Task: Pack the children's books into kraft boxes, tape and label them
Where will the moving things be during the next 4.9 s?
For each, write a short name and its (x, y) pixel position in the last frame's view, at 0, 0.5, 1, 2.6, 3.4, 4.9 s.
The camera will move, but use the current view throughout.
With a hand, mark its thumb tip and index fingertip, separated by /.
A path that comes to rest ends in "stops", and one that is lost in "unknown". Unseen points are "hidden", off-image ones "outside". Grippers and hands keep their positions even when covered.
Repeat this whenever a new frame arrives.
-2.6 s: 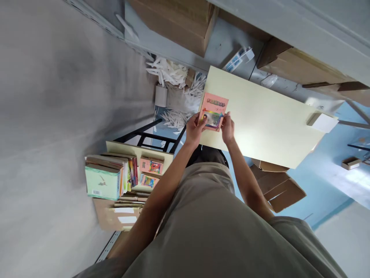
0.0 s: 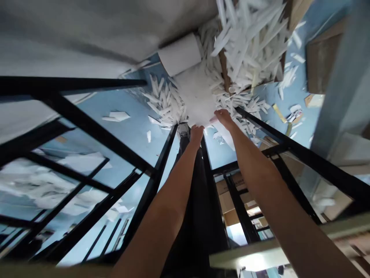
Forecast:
white foam wrapping sheet: (198, 94) (218, 144) hidden outside outside (271, 250)
left hand: (204, 127)/(201, 123) (195, 149)/(181, 140) unknown

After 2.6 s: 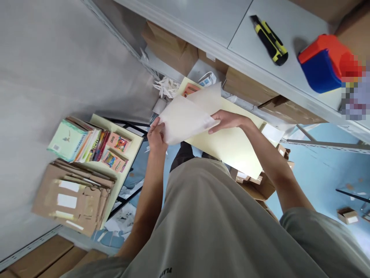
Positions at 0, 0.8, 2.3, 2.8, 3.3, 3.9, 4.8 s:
pink children's book: (191, 90) (191, 90) (189, 94) (193, 90) (226, 136) (228, 142) (228, 142)
white foam wrapping sheet: (190, 114) (215, 134) (208, 134) stops
left hand: (163, 122)/(159, 117) (187, 127)/(185, 122) (188, 101)/(184, 95) (189, 93)/(185, 93) (223, 135)/(216, 138) (220, 141)/(219, 142) (220, 140)/(220, 139)
right hand: (208, 137)/(208, 131) (256, 142)/(253, 143) (188, 107)/(187, 113) (192, 109)/(190, 113) (235, 138)/(226, 141) (234, 148)/(232, 148) (248, 157)/(250, 155)

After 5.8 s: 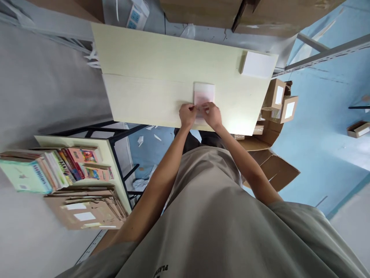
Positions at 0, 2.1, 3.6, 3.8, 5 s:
pink children's book: (204, 100) (187, 101) (183, 105) stops
yellow and black utility knife: hidden hidden outside outside (181, 95)
left hand: (195, 105)/(196, 109) (189, 117)/(194, 125) outside (146, 45)/(156, 37) (167, 104)/(174, 89)
right hand: (205, 105)/(204, 105) (186, 84)/(191, 83) unknown

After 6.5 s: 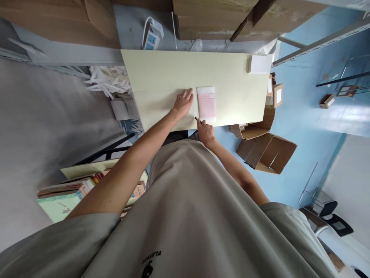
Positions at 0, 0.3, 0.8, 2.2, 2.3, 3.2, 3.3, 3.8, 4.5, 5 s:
pink children's book: (206, 104) (206, 104) (206, 104) (206, 104) (206, 104) (208, 104) (210, 104) (239, 88) (254, 73) (261, 92)
white foam wrapping sheet: (205, 104) (205, 104) (205, 104) (205, 104) (205, 104) (210, 104) (212, 104) (243, 89) (259, 74) (267, 94)
yellow and black utility knife: (198, 121) (198, 122) (200, 124) outside outside outside stops
left hand: (198, 106)/(197, 94) (198, 111)/(196, 95) (200, 118)/(196, 93) (225, 4)/outside (225, 8)/outside (207, 116)/(203, 109) (210, 116)/(206, 109) (232, 94)/(222, 91) (240, 94)/(238, 90) (254, 95)/(239, 92)
right hand: (201, 129)/(198, 119) (201, 130)/(198, 119) (204, 133)/(198, 121) outside outside (214, 105)/(212, 106) (215, 105)/(213, 105) (252, 92)/(237, 86) (257, 94)/(240, 88) (284, 90)/(260, 96)

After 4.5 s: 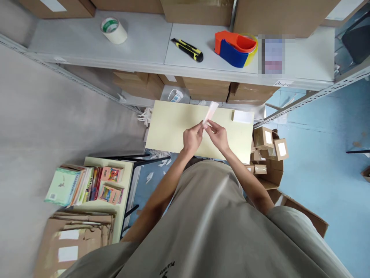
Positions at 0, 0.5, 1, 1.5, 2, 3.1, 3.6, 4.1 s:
pink children's book: (210, 114) (208, 125) (206, 125) (193, 122) (174, 125) (163, 117) stops
white foam wrapping sheet: (210, 114) (210, 125) (207, 126) (194, 124) (174, 125) (163, 116) stops
left hand: (204, 127)/(205, 126) (197, 124)/(199, 124) (197, 125)/(195, 125) (198, 131)/(197, 124) (168, 129)/(172, 125) (135, 118)/(152, 117) (90, 154)/(117, 143) (73, 221)/(81, 217)
right hand: (204, 125)/(204, 123) (219, 123)/(216, 130) (217, 123)/(211, 128) (194, 128)/(193, 130) (180, 127)/(184, 125) (155, 116)/(162, 117) (145, 120)/(135, 121) (74, 199)/(81, 195)

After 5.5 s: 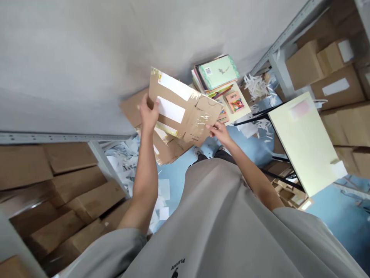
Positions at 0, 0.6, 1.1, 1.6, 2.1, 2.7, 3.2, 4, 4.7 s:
kraft box with white labels: (182, 108) (279, 127) (314, 144) (322, 143) (321, 142) (323, 145) (322, 146) stops
left hand: (168, 95)/(166, 100) (264, 116)/(256, 112) (306, 132)/(306, 128) (313, 130)/(312, 130) (324, 130)/(312, 127) (323, 133)/(318, 134) (319, 138)/(315, 130) (322, 137)/(318, 134) (323, 136)/(316, 134)
right hand: (203, 124)/(208, 127) (300, 144)/(293, 144) (324, 160)/(319, 161) (347, 157)/(326, 156) (343, 153)/(325, 150) (347, 157)/(335, 159) (343, 157)/(335, 155) (343, 157)/(330, 155) (341, 157)/(328, 155)

